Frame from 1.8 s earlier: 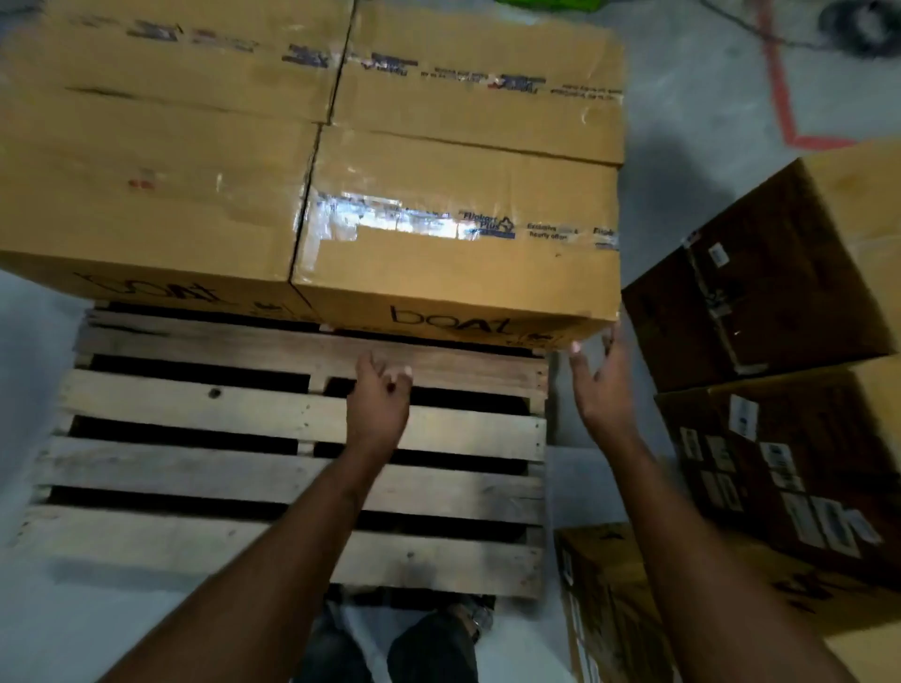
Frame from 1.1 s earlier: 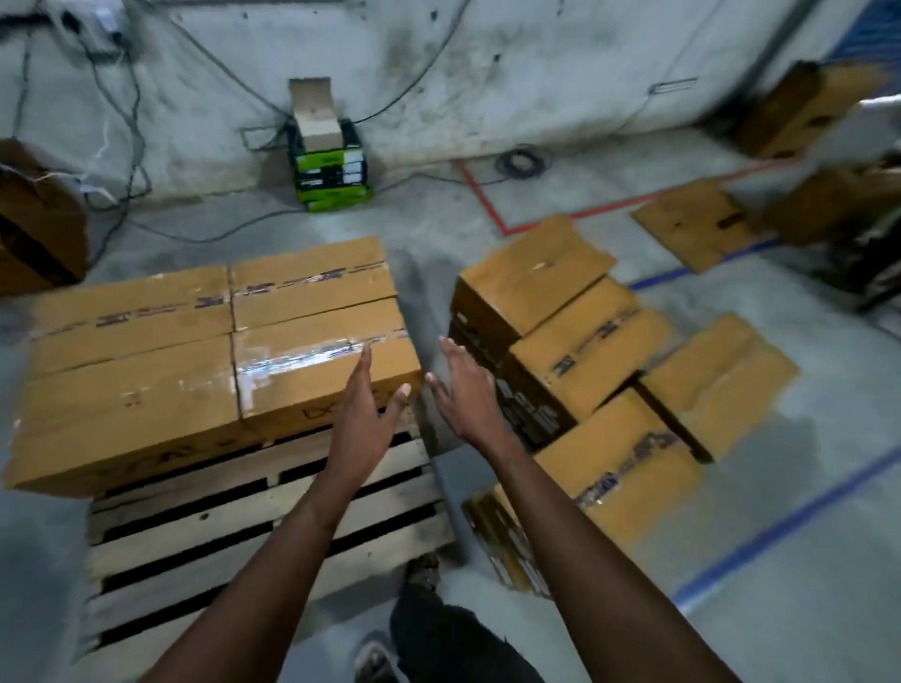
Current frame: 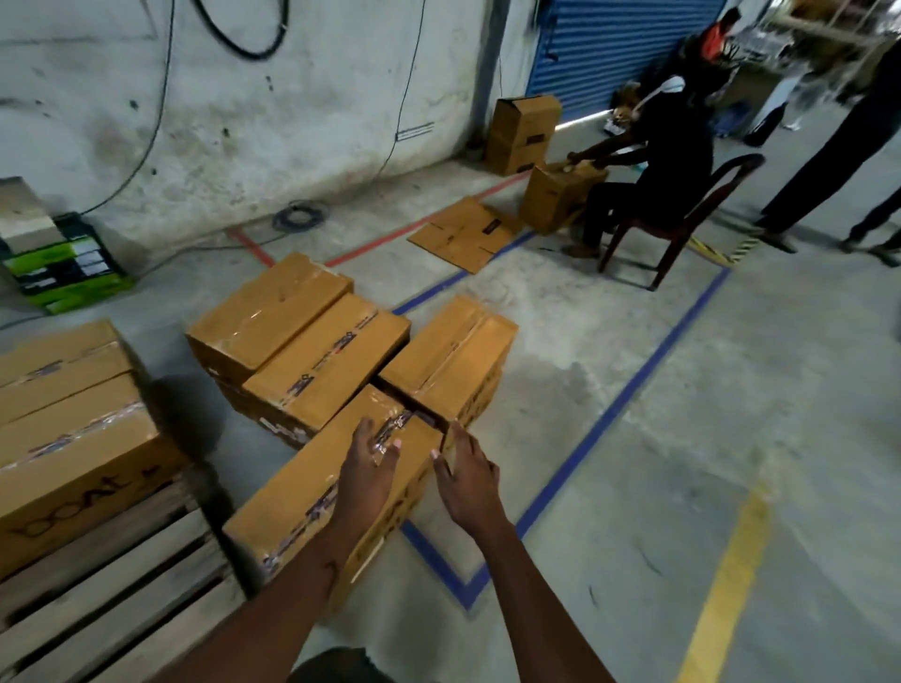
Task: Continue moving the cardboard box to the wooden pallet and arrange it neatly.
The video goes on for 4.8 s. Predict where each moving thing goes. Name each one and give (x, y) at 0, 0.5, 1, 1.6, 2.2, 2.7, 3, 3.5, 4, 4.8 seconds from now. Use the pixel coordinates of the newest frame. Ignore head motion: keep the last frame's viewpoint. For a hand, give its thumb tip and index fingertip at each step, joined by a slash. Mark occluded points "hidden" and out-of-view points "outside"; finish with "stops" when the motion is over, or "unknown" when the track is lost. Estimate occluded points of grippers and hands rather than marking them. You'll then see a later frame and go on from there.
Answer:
cardboard box with clear tape: (450, 359) (450, 359) (450, 359) (452, 355) (451, 360) (477, 305) (445, 301) (432, 382) (337, 528) outside
left hand: (397, 440)/(366, 414) (467, 387)/(442, 379) (469, 328)/(446, 332) (459, 351)/(437, 366) (459, 375)/(441, 392) (506, 317)/(475, 354) (496, 324)/(463, 349) (519, 466)/(455, 512) outside unknown
right hand: (435, 447)/(455, 421) (518, 367)/(527, 351) (526, 308)/(531, 298) (502, 308)/(500, 300) (500, 316)/(505, 313) (537, 229)/(526, 235) (530, 207)/(513, 210) (532, 265)/(501, 255) (427, 372)/(406, 345) outside

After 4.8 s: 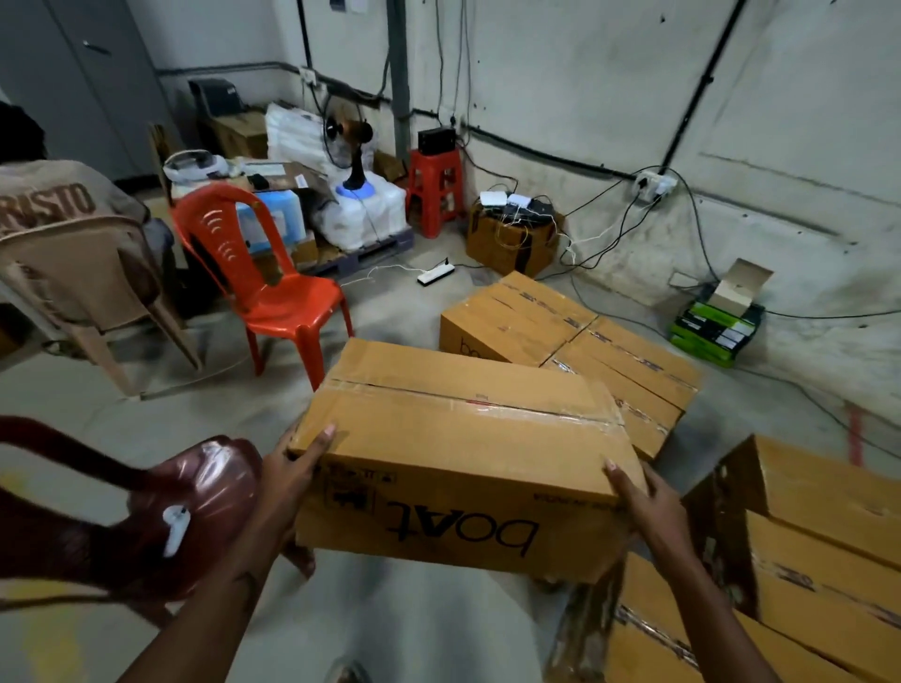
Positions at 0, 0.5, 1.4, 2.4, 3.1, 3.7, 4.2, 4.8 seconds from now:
cardboard box with clear tape: (465, 453) (432, 366) (434, 335) (454, 363) (461, 366) (458, 363) (459, 365) (508, 397)
left hand: (329, 425)/(313, 411) (332, 317)/(328, 308) (376, 292)/(365, 296) (409, 334)/(400, 338) (413, 335)/(407, 336) (412, 331)/(405, 335) (412, 336)/(405, 337) (434, 310)/(445, 294)
right hand: (616, 464)/(634, 456) (528, 381)/(566, 399) (475, 356)/(494, 371) (477, 389)/(491, 389) (477, 390)/(494, 396) (477, 390)/(493, 395) (476, 392)/(493, 400) (476, 319)/(496, 315)

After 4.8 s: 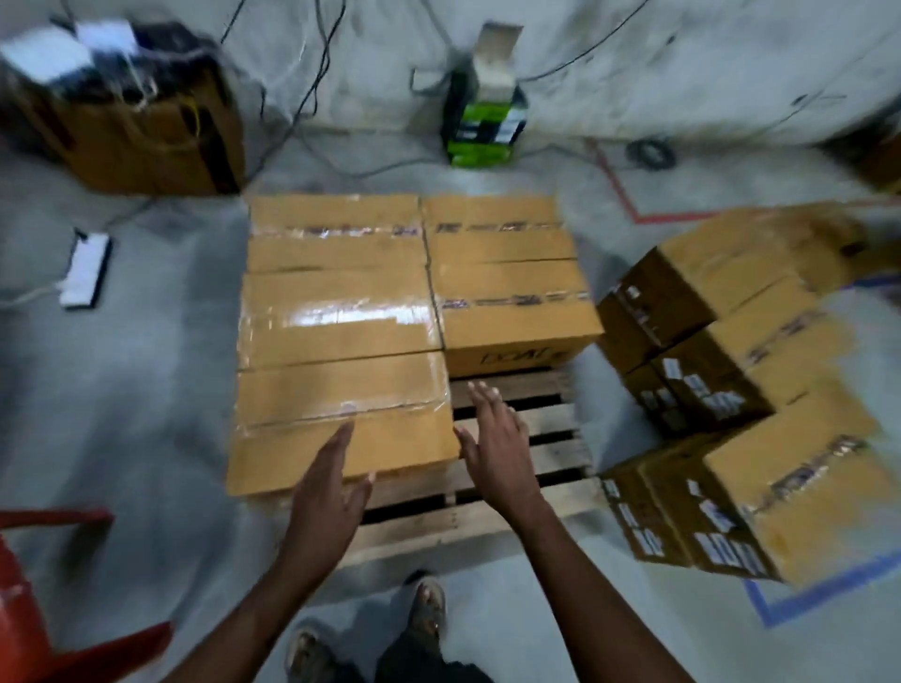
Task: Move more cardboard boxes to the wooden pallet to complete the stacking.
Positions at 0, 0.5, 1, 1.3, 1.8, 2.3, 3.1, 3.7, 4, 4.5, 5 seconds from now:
cardboard box with dense blue-printed tape: (781, 486) (781, 486) (781, 486) (781, 486) (781, 486) (781, 486) (790, 477) (797, 473) (857, 478) outside outside
left hand: (369, 479)/(347, 428) (727, 545)/(688, 458) outside outside outside outside (795, 474)/(747, 495) (798, 485)/(761, 498) (888, 495)/(832, 510) outside outside
right hand: (459, 426)/(474, 387) (814, 502)/(824, 445) outside outside outside outside (852, 429)/(846, 414) (860, 430)/(842, 432) outside outside outside

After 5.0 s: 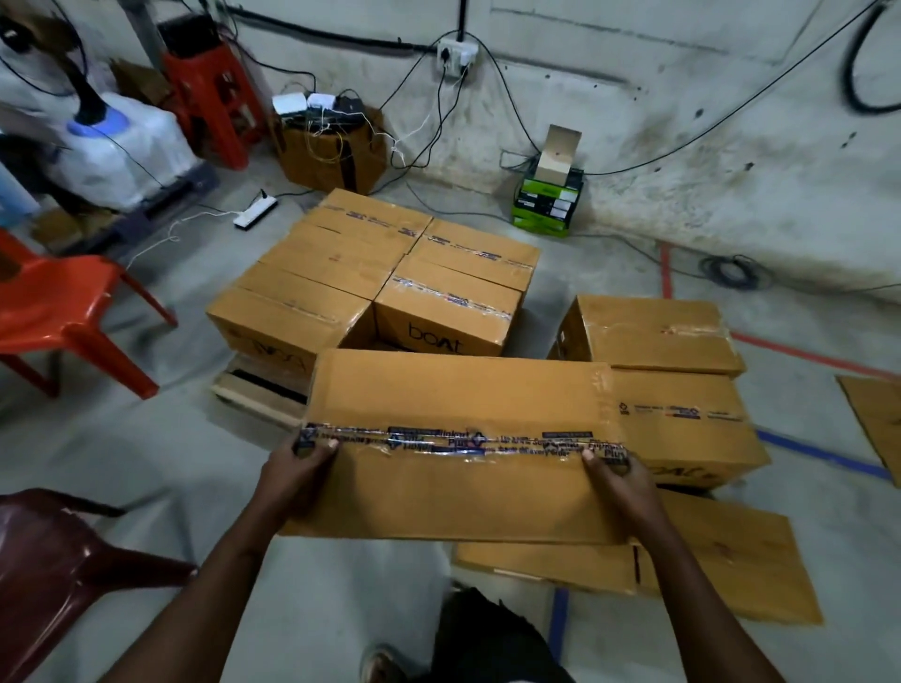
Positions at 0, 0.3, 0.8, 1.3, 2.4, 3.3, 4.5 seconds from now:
cardboard box with dense blue-printed tape: (462, 444) (443, 398) (434, 339) (430, 358) (425, 362) (422, 358) (412, 361)
left hand: (337, 437)/(321, 428) (332, 382)/(323, 376) (347, 312)/(340, 302) (365, 330)/(360, 326) (372, 341)/(356, 328) (359, 352)/(332, 337) (507, 377)/(507, 323)
right hand: (580, 446)/(611, 449) (551, 410)/(594, 416) (505, 350)/(543, 368) (478, 370)/(504, 387) (469, 377)/(482, 384) (463, 373)/(477, 385) (576, 375)/(613, 362)

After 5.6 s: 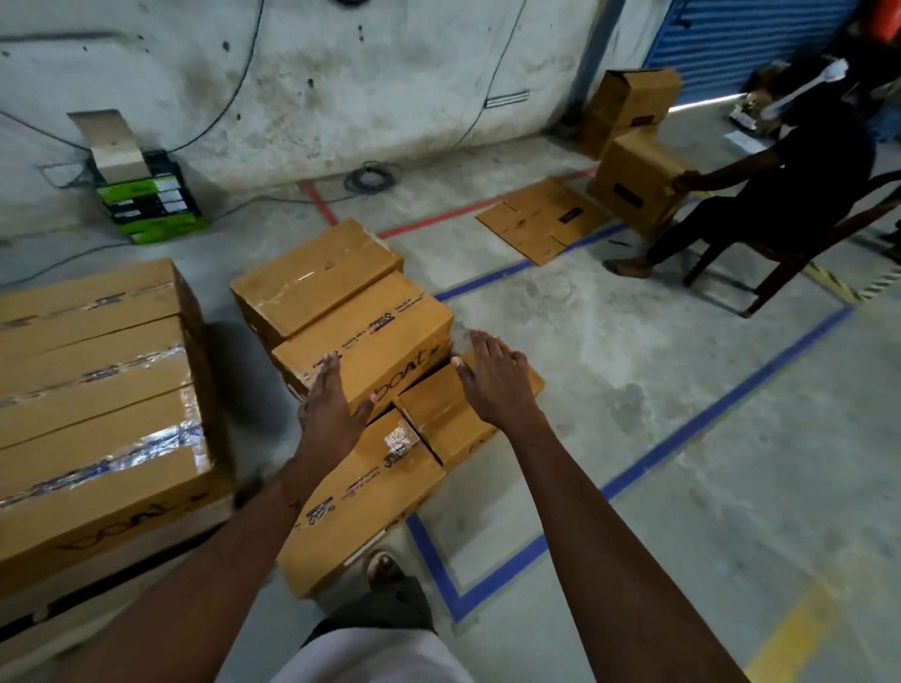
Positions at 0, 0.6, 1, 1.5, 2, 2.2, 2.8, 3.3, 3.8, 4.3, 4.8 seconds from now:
cardboard box with Flipkart Plus tape: (366, 342) (366, 342) (366, 342) (373, 334) (372, 338) (373, 338) (382, 333) (341, 355) (214, 507) outside outside
left hand: (374, 397)/(330, 355) (359, 335)/(314, 317) (352, 355)/(316, 348) (356, 372)/(320, 391) (356, 373)/(319, 389) (353, 370)/(321, 385) (355, 382)/(320, 402) (308, 405)/(271, 449) (108, 681)/outside outside outside
right hand: (458, 357)/(477, 333) (442, 296)/(452, 285) (433, 295)/(438, 286) (420, 322)/(439, 304) (421, 322)/(440, 310) (420, 318)/(435, 308) (438, 291)/(449, 285) (396, 280)/(406, 262) (290, 397)/(310, 351) (66, 551)/(136, 463) outside

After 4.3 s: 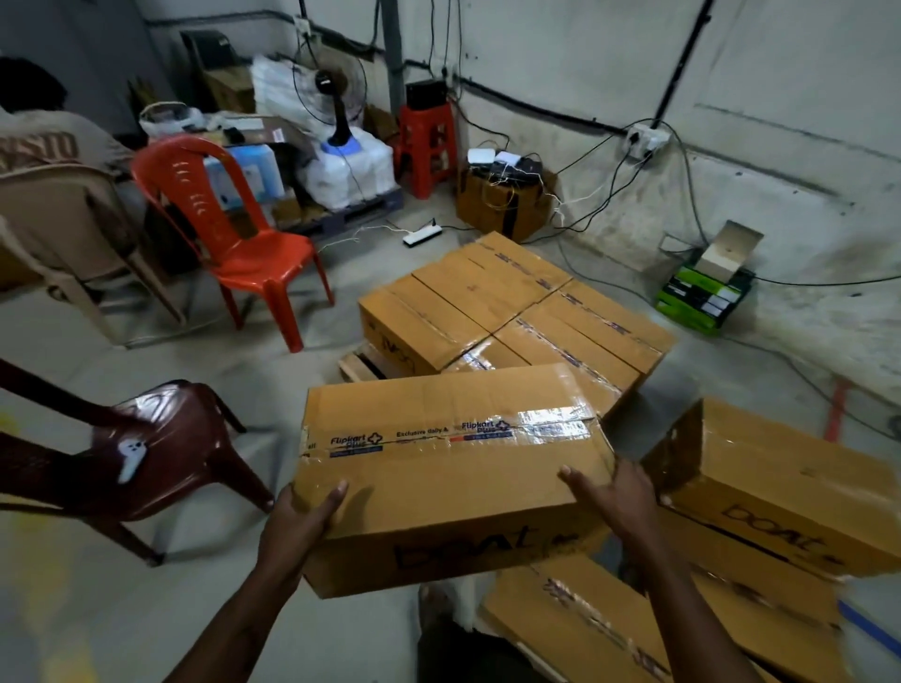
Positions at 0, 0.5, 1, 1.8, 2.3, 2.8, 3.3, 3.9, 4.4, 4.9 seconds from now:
cardboard box with Flipkart Plus tape: (453, 472) (405, 396) (406, 323) (432, 288) (450, 287) (456, 289) (449, 291) (448, 292) (422, 289) (422, 289)
left hand: (343, 481)/(313, 471) (321, 368)/(293, 380) (336, 282)/(307, 298) (386, 265)/(358, 277) (405, 270)/(379, 281) (376, 248)/(371, 255) (370, 247)/(365, 257) (370, 248)/(363, 256) (384, 321)/(376, 347) (472, 366)/(476, 352)
right hand: (563, 466)/(604, 457) (473, 345)/(517, 343) (452, 264)/(490, 270) (455, 212)/(478, 216) (431, 250)/(456, 248) (424, 262)/(442, 279) (417, 260)/(434, 278) (422, 268)/(438, 276) (443, 328)/(454, 341) (484, 403)/(480, 424)

